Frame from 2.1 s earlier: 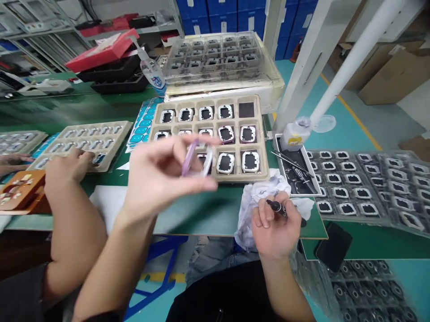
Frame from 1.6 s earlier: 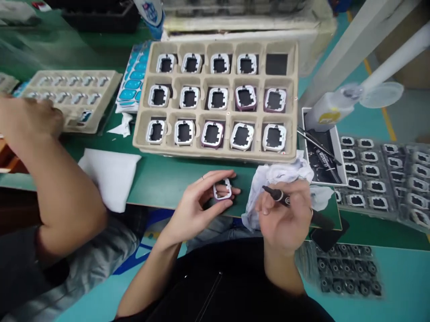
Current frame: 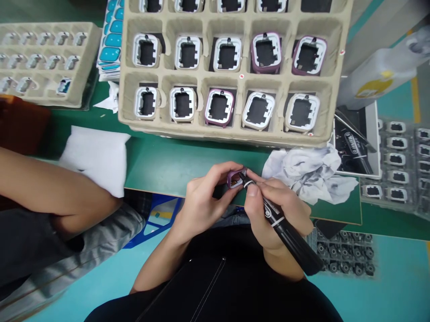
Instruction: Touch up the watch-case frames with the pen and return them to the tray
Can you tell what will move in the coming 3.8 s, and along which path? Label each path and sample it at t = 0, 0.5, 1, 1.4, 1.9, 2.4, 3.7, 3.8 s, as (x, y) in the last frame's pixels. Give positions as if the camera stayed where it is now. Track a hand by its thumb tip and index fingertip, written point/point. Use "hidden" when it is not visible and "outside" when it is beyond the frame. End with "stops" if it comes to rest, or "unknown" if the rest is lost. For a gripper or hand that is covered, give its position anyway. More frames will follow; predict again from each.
black marker pen: (281, 225) (283, 225) (282, 226) (293, 229) (283, 225) (286, 227) (305, 233) (297, 203)
purple and white watch-case frame: (236, 179) (236, 180) (236, 180) (237, 180) (236, 179) (236, 181) (237, 201) (280, 162)
left hand: (243, 187)/(242, 169) (243, 188)/(241, 169) (242, 188)/(242, 170) (253, 198)/(239, 169) (249, 195)/(240, 169) (245, 189)/(242, 170) (255, 223)/(244, 176) (284, 189)/(302, 117)
right hand: (247, 188)/(247, 189) (247, 185)/(248, 192) (247, 185)/(247, 191) (251, 188)/(252, 193) (247, 184)/(248, 189) (248, 183)/(249, 190) (282, 205)/(306, 199) (287, 197)/(298, 186)

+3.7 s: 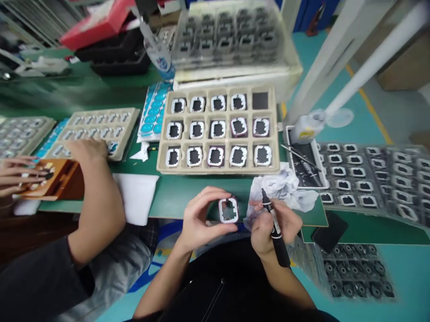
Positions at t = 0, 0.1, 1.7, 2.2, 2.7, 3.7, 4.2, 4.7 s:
black marker pen: (275, 229) (269, 209) hidden hidden outside (373, 231) (279, 182) (285, 168)
purple and white watch-case frame: (228, 210) (241, 185) (262, 92) (262, 92) (262, 92) hidden hidden hidden
clear plastic tray of watch-case frames: (410, 183) (410, 183) hidden hidden outside (238, 145) (221, 124) (220, 127)
white watch-case frame: hidden hidden hidden hidden (396, 154) (179, 158) (174, 149) (174, 154)
white watch-case frame: hidden hidden hidden hidden (425, 177) (207, 170) (199, 153) (201, 160)
left hand: (242, 225)/(232, 194) (251, 199)/(247, 166) (206, 198)/(210, 196) (276, 115)/(267, 98) (322, 248)/(321, 224) (251, 193)/(247, 182) (221, 189)/(222, 196) (176, 155)/(175, 144)
right hand: (260, 213)/(273, 206) (262, 206)/(268, 198) unknown

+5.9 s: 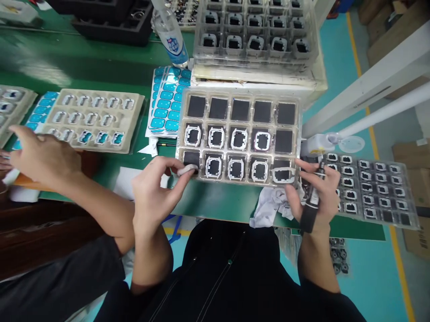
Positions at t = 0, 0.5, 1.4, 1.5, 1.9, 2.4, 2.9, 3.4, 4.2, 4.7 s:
black marker pen: (312, 199) (288, 209) (252, 223) (240, 217) (247, 215) (250, 218) (258, 217) (268, 214) (261, 223) (258, 218)
white watch-case frame: (188, 169) (228, 203) (219, 207) (221, 205) (227, 203) (225, 202) (234, 211) (242, 216) (230, 200) (232, 201)
left hand: (193, 170)/(185, 168) (226, 205)/(229, 204) (217, 202)/(220, 193) (220, 200)/(220, 196) (225, 209)/(228, 191) (235, 208)/(223, 196) (238, 223)/(237, 195) (243, 227)/(245, 206) (235, 208)/(232, 189) (234, 205)/(234, 193)

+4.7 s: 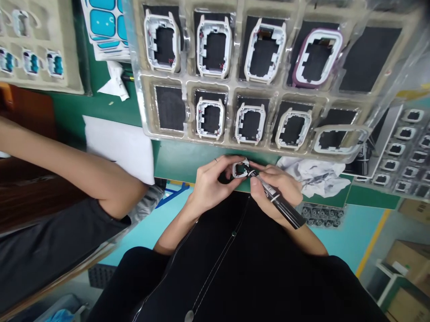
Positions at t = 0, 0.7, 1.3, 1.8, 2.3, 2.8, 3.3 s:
left hand: (243, 174)/(245, 160) (242, 174)/(245, 163) (244, 175)/(245, 164) (246, 175)/(245, 161) (250, 180)/(244, 160) (247, 177)/(244, 161) (246, 177)/(247, 163)
right hand: (250, 180)/(255, 182) (248, 179)/(251, 183) (246, 177)/(247, 188) (249, 178)/(249, 182) (249, 181)/(248, 184) (249, 177)/(249, 182) (250, 175)/(251, 186)

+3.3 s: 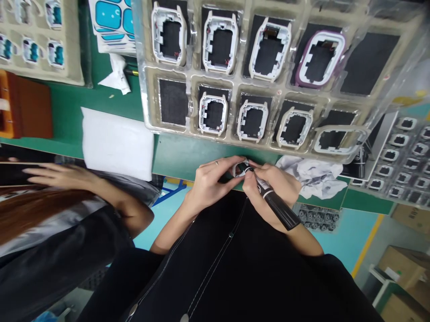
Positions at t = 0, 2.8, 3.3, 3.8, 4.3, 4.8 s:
black marker pen: (272, 199) (292, 203) (294, 202) (288, 202) (280, 201) (281, 200)
white watch-case frame: (242, 168) (172, 105) stops
white watch-case frame: (213, 114) (247, 152) (247, 156) (250, 167) (247, 169) (247, 169)
left hand: (246, 176)/(247, 161) (259, 165)/(240, 147) (252, 168)/(238, 145) (251, 176)/(252, 157) stops
right hand: (250, 173)/(250, 184) (267, 185)/(271, 186) (274, 183)/(273, 186) unknown

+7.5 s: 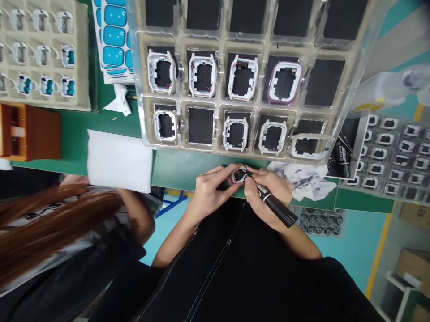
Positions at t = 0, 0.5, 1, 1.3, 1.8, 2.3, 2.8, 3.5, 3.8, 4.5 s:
black marker pen: (270, 199) (271, 200) (276, 202) (273, 202) (270, 203) (269, 203) (268, 203) (272, 202) (280, 202) (288, 186)
white watch-case frame: (239, 174) (238, 174) (238, 174) (238, 174) (238, 174) (238, 174) (238, 174) (237, 173) (237, 173) (239, 186)
left hand: (242, 181)/(244, 164) (242, 181)/(243, 163) (246, 187)/(241, 163) (243, 181)/(243, 164) (241, 180)/(243, 163) (241, 180)/(244, 164) (241, 181)/(244, 164) (242, 181)/(242, 162) (243, 182)/(241, 159) (241, 195)/(242, 168)
right hand: (246, 178)/(245, 184) (247, 179)/(250, 189) (247, 181)/(251, 186) (247, 181)/(251, 186) (246, 180)/(247, 187) (246, 180)/(246, 187) (245, 180)/(244, 188) (247, 182)/(247, 188) (251, 184)/(258, 181) (292, 187)/(287, 182)

